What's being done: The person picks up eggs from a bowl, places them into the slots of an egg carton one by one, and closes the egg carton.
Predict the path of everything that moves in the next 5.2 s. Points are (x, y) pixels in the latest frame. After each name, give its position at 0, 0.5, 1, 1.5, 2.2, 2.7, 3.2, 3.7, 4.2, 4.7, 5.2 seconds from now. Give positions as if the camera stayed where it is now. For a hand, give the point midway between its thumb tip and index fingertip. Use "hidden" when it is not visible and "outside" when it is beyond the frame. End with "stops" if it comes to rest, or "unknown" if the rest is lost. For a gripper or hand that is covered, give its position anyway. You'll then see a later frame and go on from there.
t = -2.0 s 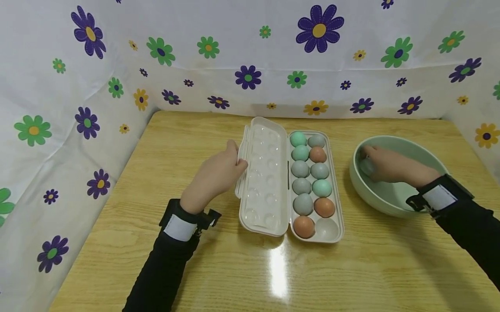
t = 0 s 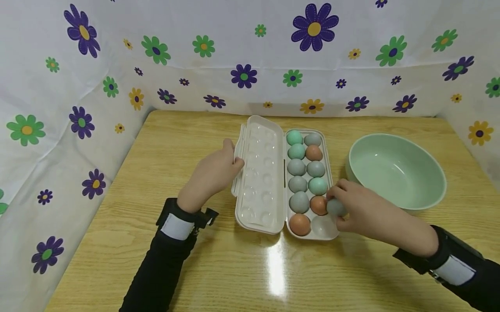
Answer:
grey egg: (337, 207) (324, 226) (323, 226) (325, 227) (325, 227) (325, 227) (325, 227) (325, 227) hidden hidden hidden
white plastic egg carton: (284, 179) (284, 179) (284, 179) (286, 179) (292, 178) (301, 178) (309, 177) (313, 179) (313, 180) (311, 181) (307, 183)
left hand: (231, 156) (231, 156) (231, 157) (234, 156) (245, 146) (261, 148) (287, 155) (311, 165) (318, 174) (318, 180) (316, 183)
right hand: (319, 208) (310, 221) (310, 221) (310, 205) (318, 178) (321, 174) (327, 172) (334, 167) (328, 173) (325, 180) (319, 174)

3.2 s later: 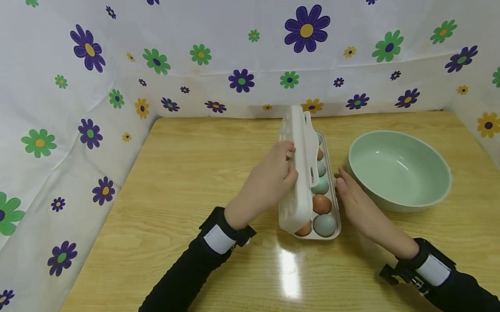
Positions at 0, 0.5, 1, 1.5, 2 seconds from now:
left hand: (283, 156) (308, 165) (316, 174) (317, 180) (315, 183)

